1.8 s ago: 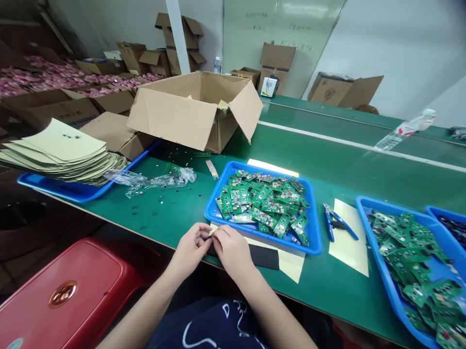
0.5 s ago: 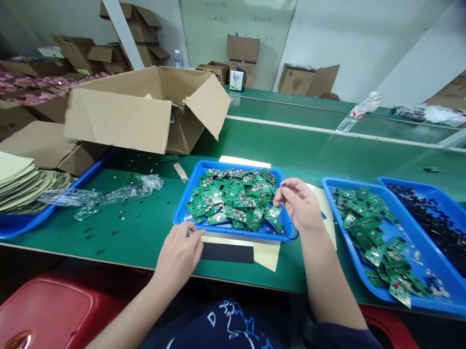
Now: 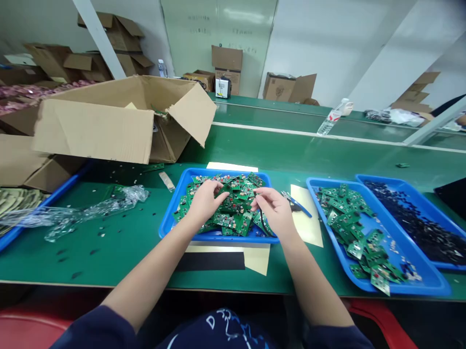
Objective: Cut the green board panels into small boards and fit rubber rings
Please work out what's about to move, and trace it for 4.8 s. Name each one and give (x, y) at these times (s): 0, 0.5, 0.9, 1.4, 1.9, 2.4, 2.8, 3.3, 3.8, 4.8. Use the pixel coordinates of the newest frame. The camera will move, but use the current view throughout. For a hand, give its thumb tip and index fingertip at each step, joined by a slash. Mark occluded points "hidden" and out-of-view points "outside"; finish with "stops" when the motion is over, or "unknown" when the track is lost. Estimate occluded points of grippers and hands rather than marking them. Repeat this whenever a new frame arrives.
thin black rubber strip: (262, 221) (251, 215) (251, 216) (249, 216) (246, 205) (247, 212) (254, 206) (262, 198) (256, 205) (259, 216)
small green circuit board: hidden (234, 208) (234, 220) (233, 220) (233, 216) (235, 223) (227, 190) (240, 209) (237, 205) (234, 206)
left hand: (227, 194)/(223, 191) (242, 213)/(243, 209) (241, 211)/(251, 209) (241, 208)/(251, 215) (237, 202)/(237, 217) (243, 211)/(239, 232) (226, 196)/(234, 182) (240, 212)/(242, 201) (232, 206)/(237, 200) (231, 205)/(235, 195)
right hand: (258, 198)/(253, 194) (244, 212)/(238, 190) (245, 212)/(236, 193) (244, 212)/(234, 194) (245, 210)/(242, 200) (250, 207)/(243, 208) (293, 200)/(293, 190) (251, 209)/(245, 210) (255, 196)/(242, 210) (244, 211)/(257, 183)

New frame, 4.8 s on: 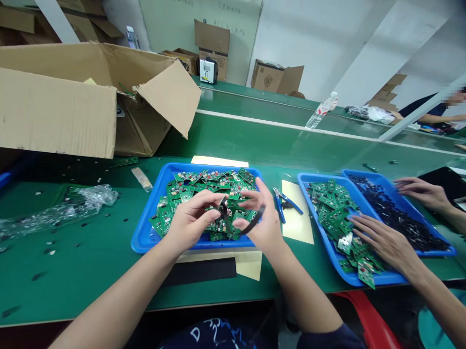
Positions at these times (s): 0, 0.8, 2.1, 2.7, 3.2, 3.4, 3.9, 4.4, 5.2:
thin black rubber strip: (253, 222) (235, 220) (235, 212) (249, 205) (247, 192) (247, 189) (262, 228) (268, 228) (246, 182)
small green circuit board: (224, 212) (231, 218) (231, 217) (226, 222) (235, 210) (236, 213) (227, 208) (230, 211) (233, 216)
left hand: (221, 211)/(226, 198) (226, 220)/(234, 206) (232, 217)/(239, 211) (232, 218)/(234, 227) (230, 216)/(236, 204) (230, 218)/(237, 206) (221, 210)/(229, 198) (224, 216)/(237, 205) (232, 213)/(234, 227)
right hand: (236, 216)/(251, 183) (260, 207)/(248, 193) (237, 213)/(236, 219) (249, 206)/(239, 201) (249, 209)/(244, 210) (244, 210)/(239, 213) (232, 212)/(226, 212) (234, 219)/(234, 228) (237, 212)/(248, 184)

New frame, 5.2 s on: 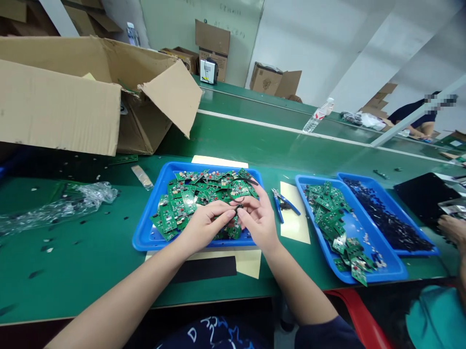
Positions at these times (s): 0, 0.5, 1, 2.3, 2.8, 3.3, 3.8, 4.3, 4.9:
thin black rubber strip: (249, 182) (293, 166) hidden (233, 196) (234, 204) (237, 214) (240, 224) (241, 228) (246, 251)
small green circuit board: (236, 215) (278, 199) hidden hidden hidden hidden hidden hidden hidden
small green circuit board: hidden hidden hidden (223, 208) (227, 214) (220, 227) (220, 235) stops
left hand: (235, 212)/(237, 226) (208, 196)/(210, 191) (188, 197)/(184, 191) (225, 206)/(222, 214) (230, 211)/(232, 215) (226, 212)/(231, 199) (227, 218)/(236, 205) (224, 219)/(237, 208) (229, 217)/(241, 208)
right hand: (240, 211)/(250, 185) (288, 195)/(301, 173) (332, 201)/(350, 190) (234, 211)/(234, 184) (236, 209)/(235, 212) (234, 214)/(236, 222) (233, 220)/(236, 229) stops

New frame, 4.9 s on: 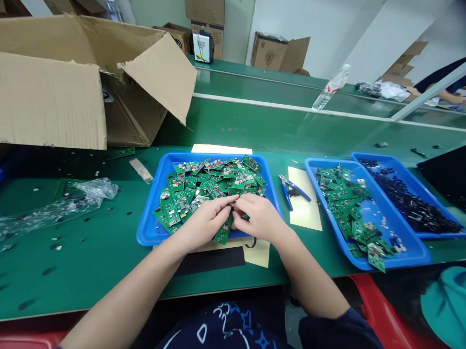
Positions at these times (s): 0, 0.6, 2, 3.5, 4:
thin black rubber strip: (253, 242) (253, 204) (252, 219) (257, 187) (248, 187)
small green circuit board: (224, 228) (228, 203) (231, 199) (242, 205) (235, 196)
left hand: (232, 208)/(246, 198) (231, 195)/(229, 199) (226, 200)/(235, 184) (236, 210)/(241, 196) (229, 203)/(236, 192)
right hand: (237, 211)/(242, 220) (241, 201)/(237, 205) (243, 199)/(236, 203) (265, 191)/(262, 183) (251, 199)/(249, 196)

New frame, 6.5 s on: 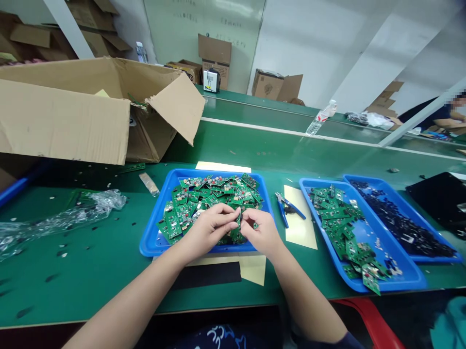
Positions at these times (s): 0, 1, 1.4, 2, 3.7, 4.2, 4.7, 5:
thin black rubber strip: (249, 221) (248, 197) (245, 196) (245, 195) hidden hidden hidden hidden
small green circuit board: (239, 219) (237, 211) (235, 215) (235, 232) hidden hidden hidden hidden
left hand: (237, 224)/(248, 220) (238, 217)/(237, 202) (237, 220)/(236, 208) (241, 218)/(242, 222) (227, 213)/(224, 213) unknown
right hand: (241, 226)/(248, 232) (245, 215)/(256, 193) (241, 217)/(250, 198) (243, 215)/(247, 196) (343, 200)/(355, 187) (244, 199)/(246, 173) (240, 196)/(247, 175) (238, 204)/(244, 187)

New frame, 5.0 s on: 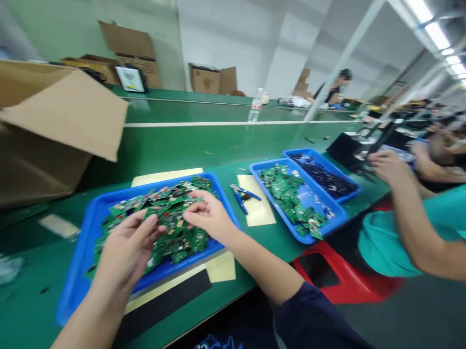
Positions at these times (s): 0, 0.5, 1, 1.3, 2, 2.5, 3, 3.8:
thin black rubber strip: hidden hidden hidden hidden (180, 231) (181, 226) (190, 229) (185, 232)
small green circuit board: (165, 222) (173, 223) (179, 228) (168, 220) (150, 237) (145, 238) (173, 225) (175, 255)
left hand: (167, 219)/(155, 214) (165, 233)/(164, 230) (188, 241)/(177, 222) (159, 223)/(161, 228) (178, 234)/(171, 241) (174, 232)/(167, 242) (172, 228)/(178, 228) (179, 238)/(192, 241)
right hand: (184, 219)/(189, 197) (190, 214)/(196, 200) (187, 217)/(198, 201) (181, 227)/(192, 206) (188, 232)/(175, 235) (186, 229)/(181, 221) (191, 224)/(192, 228) (187, 235)/(189, 241)

